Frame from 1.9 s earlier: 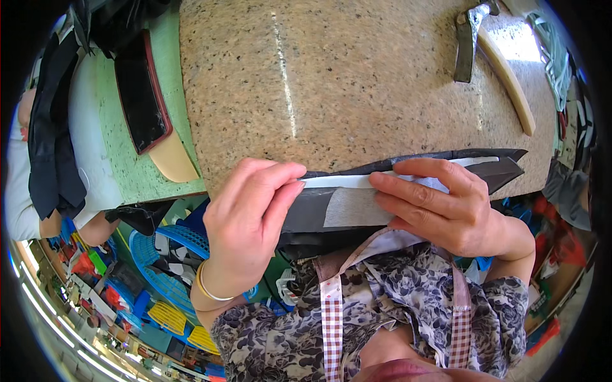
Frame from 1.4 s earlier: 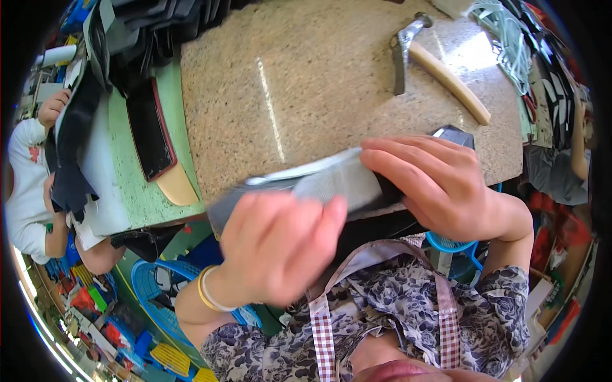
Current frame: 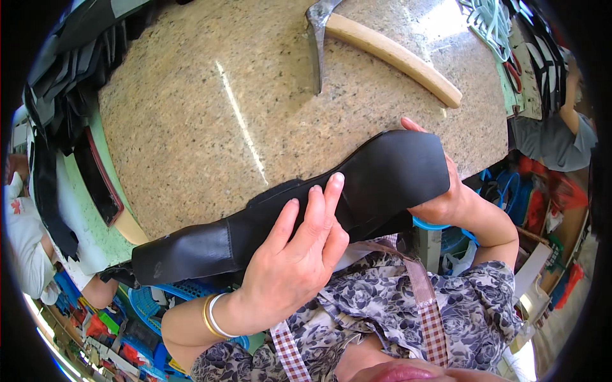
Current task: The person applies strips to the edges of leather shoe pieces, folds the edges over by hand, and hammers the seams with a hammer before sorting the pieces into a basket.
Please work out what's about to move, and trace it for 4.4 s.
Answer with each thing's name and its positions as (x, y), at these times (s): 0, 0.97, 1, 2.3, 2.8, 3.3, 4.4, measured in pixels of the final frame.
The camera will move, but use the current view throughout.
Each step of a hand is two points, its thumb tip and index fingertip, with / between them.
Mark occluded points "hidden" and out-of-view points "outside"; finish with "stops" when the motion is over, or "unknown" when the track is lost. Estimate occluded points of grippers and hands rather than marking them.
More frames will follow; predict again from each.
black leather shoe piece: (301, 212) (275, 216) (274, 217) (278, 227) (287, 232) (295, 230) hidden
left hand: (322, 228)/(318, 223) (211, 240)/(132, 219) (199, 233)/(93, 206) (276, 251)/(284, 233) (271, 258)/(276, 241) (211, 256)/(195, 232) (265, 218)/(283, 192)
right hand: (390, 194)/(380, 178) (278, 227)/(250, 195) (282, 217)/(257, 191) (327, 244)/(304, 227) (328, 269)/(306, 250) (340, 252)/(327, 243) (358, 33)/outside

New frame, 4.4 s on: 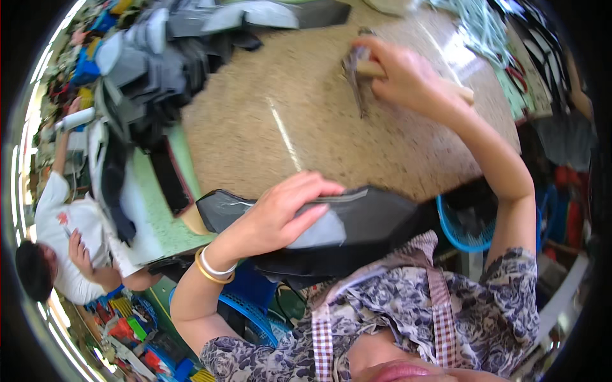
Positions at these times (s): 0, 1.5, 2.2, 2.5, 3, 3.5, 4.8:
hammer with wooden handle: (387, 73) (422, 200) (399, 205) (386, 203) (357, 205) (353, 219) (344, 234)
black leather shoe piece: (316, 222) (333, 215) (338, 212) (332, 217) (317, 225) (321, 236) (357, 210)
left hand: (322, 211)/(335, 192) (361, 212)/(367, 197) (333, 215)/(339, 198) (321, 219)/(329, 202) (293, 224)/(296, 208) (301, 222)/(304, 215) (301, 245)/(294, 230)
right hand: (379, 76)/(366, 50) (422, 209)/(407, 180) (392, 214)/(384, 186) (379, 212)/(370, 184) (344, 215)/(334, 187) (358, 218)/(335, 203) (351, 238)/(331, 218)

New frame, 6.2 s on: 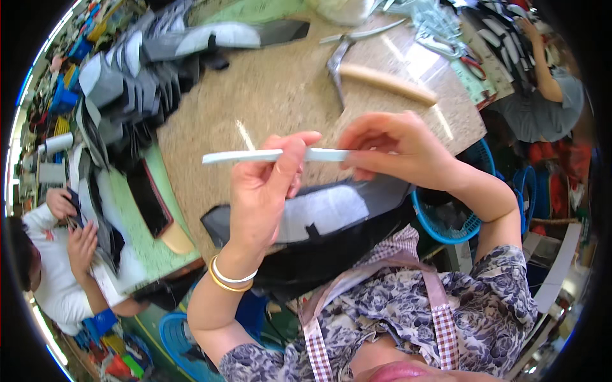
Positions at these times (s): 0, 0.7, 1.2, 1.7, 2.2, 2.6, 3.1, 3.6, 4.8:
black leather shoe piece: (316, 210) (315, 222) (323, 220) (299, 229) (294, 227) (282, 211) (304, 202) (317, 210) (307, 214)
pale blue foam strip: (311, 155) (308, 206) (326, 207) (303, 210) (292, 214) (284, 189) (307, 195) hidden hidden
left hand: (300, 146)/(314, 136) (281, 218)/(286, 202) (286, 230)/(307, 208) (259, 233)/(242, 213) (243, 222)/(232, 216) (277, 245)/(281, 234) (289, 178)/(276, 153) (322, 229)/(327, 203) (281, 234)/(282, 218)
right hand: (348, 156)/(344, 154) (360, 195)/(360, 187) (390, 182)/(394, 168) (328, 240)/(311, 223) (329, 240)/(311, 223) (350, 206)/(311, 172) (342, 231)/(323, 202) (389, 208)/(380, 194) (341, 256)/(318, 188)

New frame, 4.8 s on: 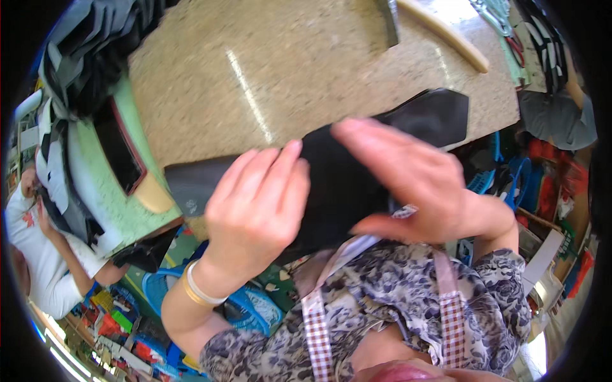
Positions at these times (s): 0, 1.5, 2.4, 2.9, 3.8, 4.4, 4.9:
black leather shoe piece: (330, 167) (333, 165) (334, 169) (332, 174) (334, 181) stops
left hand: (290, 186)/(294, 166) (322, 200)/(334, 171) (336, 215)/(343, 172) (316, 222)/(323, 191) (329, 222)/(328, 205) (316, 213)/(320, 185) (329, 216)/(333, 195)
right hand: (363, 224)/(355, 136) (372, 195)/(359, 166) (363, 183)/(369, 168) (372, 206)/(359, 190) (375, 215)/(360, 194) (365, 208)/(345, 180) (370, 204)/(355, 184)

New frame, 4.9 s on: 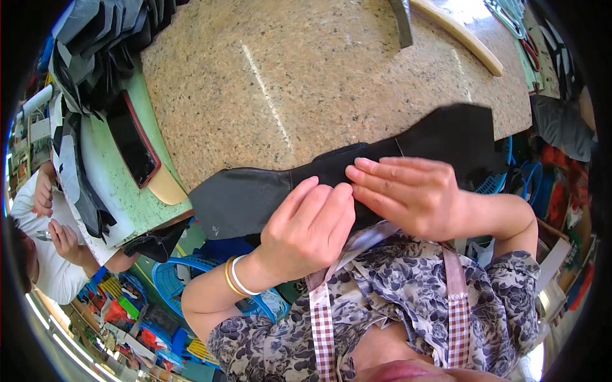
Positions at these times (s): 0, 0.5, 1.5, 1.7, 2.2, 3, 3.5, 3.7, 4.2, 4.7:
hammer with wooden handle: (443, 22) (443, 22) (467, 38) (522, 120) (487, 149) (457, 166) (445, 172) (446, 170) (432, 178) (417, 188)
black leather shoe piece: (344, 177) (351, 206) hidden hidden hidden hidden hidden hidden hidden hidden
black leather shoe piece: hidden outside (305, 170) (337, 171) (354, 172) (335, 182) (336, 184) (358, 182) (355, 188) (356, 193)
left hand: (339, 214)/(343, 193) (333, 253)/(336, 236) (341, 122)/(353, 92) (386, 141)/(408, 120) (392, 155)/(415, 129) (377, 168)/(393, 148) (373, 175)/(393, 154) (357, 175)/(364, 157) (339, 176)/(351, 157) (322, 185)/(332, 163)
right hand: (380, 203)/(366, 182) (382, 234)/(372, 218) (420, 28)/outside (482, 130)/(486, 97) (460, 173)/(461, 129) (440, 180)/(427, 139) (423, 182)/(416, 146) (420, 182)/(412, 137) (416, 185)/(402, 141) (401, 192)/(386, 152)

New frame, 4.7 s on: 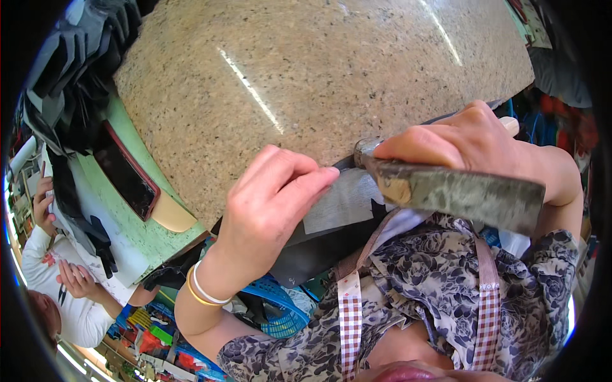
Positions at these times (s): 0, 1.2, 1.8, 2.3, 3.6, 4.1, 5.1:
hammer with wooden handle: (426, 181) (428, 186) (387, 215) (318, 5) stops
black leather shoe piece: (359, 199) (390, 165) (384, 167) (360, 158) (353, 175) (343, 177) (290, 198)
pale blue foam strip: outside outside outside outside (349, 151) (338, 154) (286, 151)
left hand: (320, 197)/(326, 172) (317, 203)/(318, 186) (311, 224)/(297, 207) (325, 216)/(354, 180) (301, 188)/(324, 162) (298, 184)/(278, 156) (298, 250)/(302, 242)
right hand: (408, 191)/(384, 149) (387, 183)/(360, 139) (354, 229)/(341, 201) outside (428, 117)/(434, 106) (434, 160)/(433, 137) (381, 164)/(328, 111)

